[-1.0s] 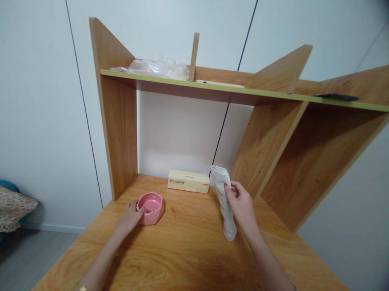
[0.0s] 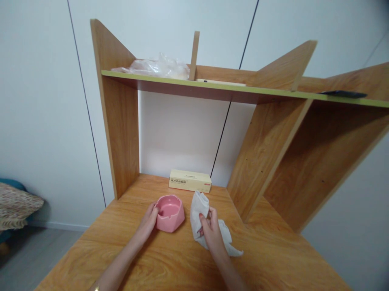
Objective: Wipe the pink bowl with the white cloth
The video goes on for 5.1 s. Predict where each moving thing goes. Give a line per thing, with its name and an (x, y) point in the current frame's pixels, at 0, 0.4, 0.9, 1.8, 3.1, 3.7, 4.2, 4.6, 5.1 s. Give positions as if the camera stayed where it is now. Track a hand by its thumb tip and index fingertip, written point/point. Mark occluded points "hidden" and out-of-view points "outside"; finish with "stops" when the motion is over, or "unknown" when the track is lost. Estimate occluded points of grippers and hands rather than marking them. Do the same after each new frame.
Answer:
pink faceted bowl: (170, 213) (173, 219) (177, 223) (183, 215) (182, 226) (187, 216) (184, 219) (183, 220) (184, 226)
white cloth: (210, 226) (213, 232) (213, 234) (216, 235) (222, 236) stops
left hand: (158, 206)/(162, 206) (164, 214)/(169, 204) (173, 220)/(175, 204) (183, 230)/(172, 203) (180, 239)/(178, 212) (187, 238)/(176, 207) (183, 234)/(177, 212) (181, 233)/(176, 211) (181, 239)/(179, 209)
right hand: (201, 214)/(203, 211) (193, 218)/(191, 220) (187, 220)/(191, 212) (192, 219)/(190, 213) (197, 221)/(205, 204) (200, 219)/(205, 204) (199, 217)/(207, 204) (199, 221)/(206, 205) (199, 224)/(204, 206)

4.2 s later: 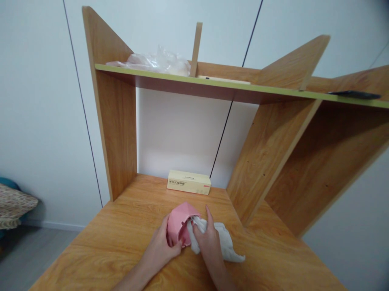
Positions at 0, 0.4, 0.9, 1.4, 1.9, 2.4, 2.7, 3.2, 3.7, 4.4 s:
pink faceted bowl: (182, 223) (181, 224) (182, 231) (186, 223) (183, 225) (182, 234) (182, 228) (182, 223) (180, 230) (185, 225)
left hand: (181, 240)/(174, 216) (179, 238)/(174, 215) (179, 245)/(177, 213) (187, 247)/(177, 214) (180, 243)/(175, 215) (178, 248)/(178, 215) (182, 243)/(175, 211) (184, 246)/(176, 215) (179, 245)/(175, 213) (185, 247)/(176, 213)

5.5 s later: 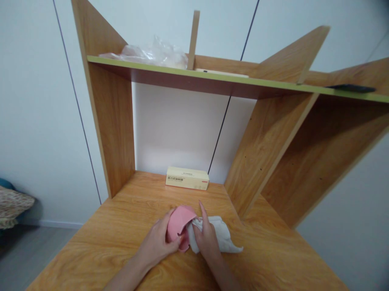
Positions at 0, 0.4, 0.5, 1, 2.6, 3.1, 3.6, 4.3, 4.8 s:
pink faceted bowl: (181, 226) (183, 218) (182, 220) (180, 224) (179, 223) (179, 226) (182, 217) (179, 228) (182, 219)

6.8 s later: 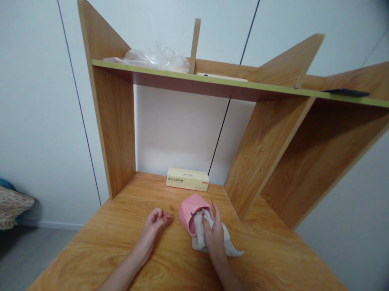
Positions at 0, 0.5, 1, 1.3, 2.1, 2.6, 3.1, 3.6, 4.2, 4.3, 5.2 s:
pink faceted bowl: (193, 213) (192, 213) (192, 213) (192, 213) (192, 213) (191, 213) (186, 216) (180, 220) (181, 224) (186, 216) (179, 222)
white cloth: (211, 235) (212, 235) (212, 235) (211, 235) (211, 235) (211, 235) (218, 237) stops
left hand: (170, 218)/(161, 221) (169, 221)/(166, 215) (168, 216)/(169, 214) (167, 214)/(169, 213) (168, 215)/(170, 213) (168, 215)/(169, 213) (189, 242)/(182, 214) (181, 238)/(175, 214) (182, 238)/(175, 209) (184, 238)/(173, 205) (178, 237)/(173, 207)
right hand: (206, 217)/(212, 203) (206, 217)/(213, 203) (206, 217)/(212, 203) (205, 217)/(212, 203) (205, 217)/(212, 202) (205, 217)/(212, 203) (200, 222)/(206, 204) (197, 221)/(203, 204) (197, 223)/(201, 205) unknown

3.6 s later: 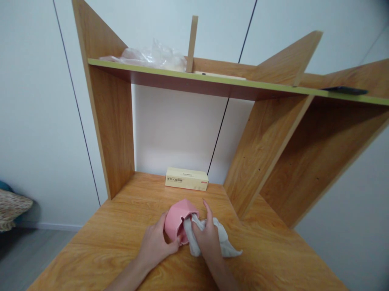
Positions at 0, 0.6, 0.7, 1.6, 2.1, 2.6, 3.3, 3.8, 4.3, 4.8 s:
left hand: (180, 238)/(174, 214) (182, 238)/(174, 209) (183, 238)/(172, 205) (177, 237)/(172, 207) (182, 237)/(172, 204) (179, 233)/(171, 206) (178, 231)/(169, 204) (177, 236)/(172, 210) (176, 235)/(173, 208) (182, 237)/(175, 211)

